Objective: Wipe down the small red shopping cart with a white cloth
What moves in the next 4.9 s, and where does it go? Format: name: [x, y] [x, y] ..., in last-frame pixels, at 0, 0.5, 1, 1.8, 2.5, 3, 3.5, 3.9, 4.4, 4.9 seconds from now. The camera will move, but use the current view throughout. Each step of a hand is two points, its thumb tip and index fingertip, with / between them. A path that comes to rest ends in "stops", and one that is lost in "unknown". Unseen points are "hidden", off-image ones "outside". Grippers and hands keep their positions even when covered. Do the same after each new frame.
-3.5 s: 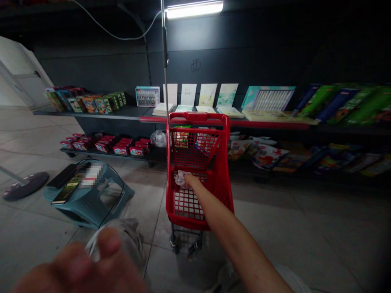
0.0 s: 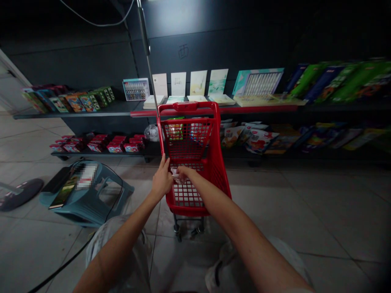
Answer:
white cloth: hidden hidden [174, 171] hidden hidden [179, 189] [185, 197] [181, 198] [178, 198] [176, 198]
left hand: [168, 173]/[171, 158] [168, 173]/[171, 159] [168, 173]/[172, 160] [167, 174]/[171, 161] [167, 174]/[172, 161] [165, 173]/[170, 162] [165, 174]/[170, 163] [163, 174]/[170, 166] [164, 173]/[170, 169] [165, 173]/[170, 171]

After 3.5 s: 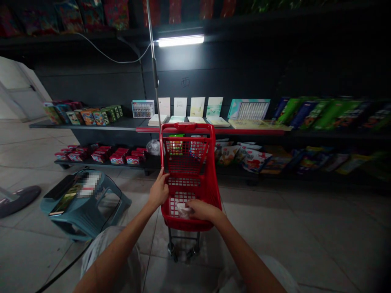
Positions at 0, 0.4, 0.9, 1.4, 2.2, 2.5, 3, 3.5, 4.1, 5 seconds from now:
small red shopping cart: [188, 179] [187, 179] [186, 179] [186, 180] [187, 180] [186, 180] [186, 179] [187, 179] [194, 174] [204, 173]
white cloth: [183, 209] [179, 210] [177, 210] [175, 209] [212, 176] [210, 176] [209, 177] [210, 177] [221, 180] [232, 189]
left hand: [165, 185]/[171, 175] [164, 185]/[171, 178] [164, 184]/[170, 181] [166, 184]/[170, 182] [166, 184]/[170, 183] [166, 184]/[170, 182] [166, 184]/[170, 182] [166, 183]/[170, 182] [175, 180]/[180, 179] [184, 179]/[191, 178]
right hand: [190, 217]/[186, 211] [187, 218]/[182, 212] [180, 214]/[178, 212] [180, 214]/[176, 210] [217, 184]/[212, 178] [216, 185]/[211, 180] [212, 187]/[211, 181] [211, 188]/[210, 181] [223, 191]/[221, 184] [232, 198]/[233, 190]

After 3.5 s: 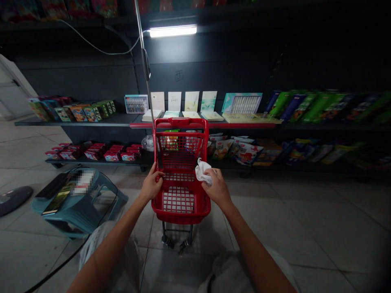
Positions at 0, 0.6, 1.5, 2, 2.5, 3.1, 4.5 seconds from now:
small red shopping cart: [181, 173] [188, 168] [198, 167] [206, 169] [207, 168] [202, 170] [199, 169]
white cloth: [203, 171] [213, 173] [224, 181] [230, 178] [231, 176] [226, 174] [221, 161]
left hand: [161, 179]/[165, 177] [169, 175]/[175, 174] [178, 174]/[185, 173] [184, 171]/[190, 171] [184, 171]/[190, 170] [179, 174]/[186, 172] [176, 175]/[184, 172]
right hand: [204, 181]/[204, 175] [215, 183]/[214, 177] [224, 190]/[225, 182] [230, 186]/[230, 181] [231, 184]/[231, 180] [227, 184]/[226, 178] [222, 172]/[218, 161]

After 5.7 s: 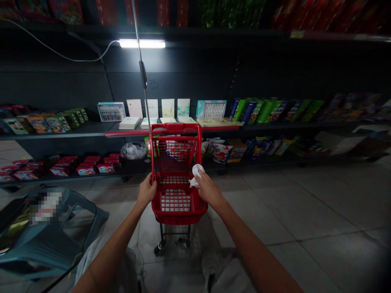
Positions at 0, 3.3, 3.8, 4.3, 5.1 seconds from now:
white cloth: [196, 175] [195, 175] [192, 175] [188, 178] [187, 176]
black cable: [62, 277] [62, 277] outside outside outside
right hand: [201, 187]/[194, 178] [199, 184]/[192, 173] [195, 186]/[190, 176] [190, 188]/[184, 179] [190, 188]/[183, 174]

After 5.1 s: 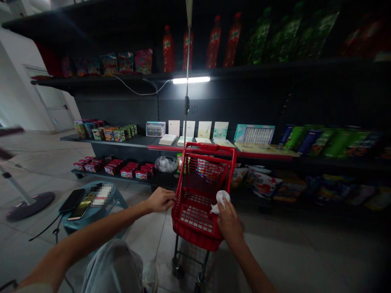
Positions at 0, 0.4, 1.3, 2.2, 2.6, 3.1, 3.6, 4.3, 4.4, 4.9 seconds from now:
small red shopping cart: [203, 197] [202, 200] [200, 203] [195, 209] [195, 211] [194, 210] [197, 199] [204, 193] [207, 192] [221, 193]
white cloth: [221, 201] [219, 203] [223, 185] [220, 194] [214, 171] [200, 162] [224, 169] [221, 187] [218, 191] [197, 200]
left hand: [172, 207]/[176, 209] [174, 206]/[178, 199] [174, 206]/[179, 190] unknown
right hand: [223, 215]/[216, 197] [222, 217]/[215, 199] [225, 197]/[221, 184] [220, 207]/[217, 190] [214, 183]/[212, 167] [203, 167]/[200, 162] [227, 175]/[224, 168] [222, 193]/[218, 187] [214, 197]/[213, 191] [193, 207]/[191, 200]

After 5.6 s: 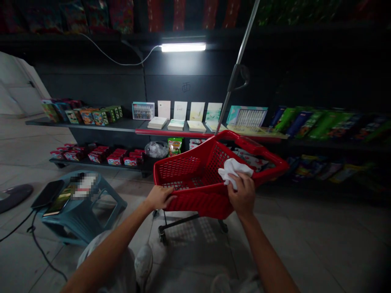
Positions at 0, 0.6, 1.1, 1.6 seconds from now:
small red shopping cart: [211, 177] [209, 170] stops
white cloth: [234, 172] [230, 183] [200, 187] [178, 194]
left hand: [176, 197]/[171, 197] [176, 190]/[176, 186] stops
right hand: [231, 181]/[229, 174] [228, 184]/[238, 181] [196, 189]/[199, 185] [175, 194]/[177, 192]

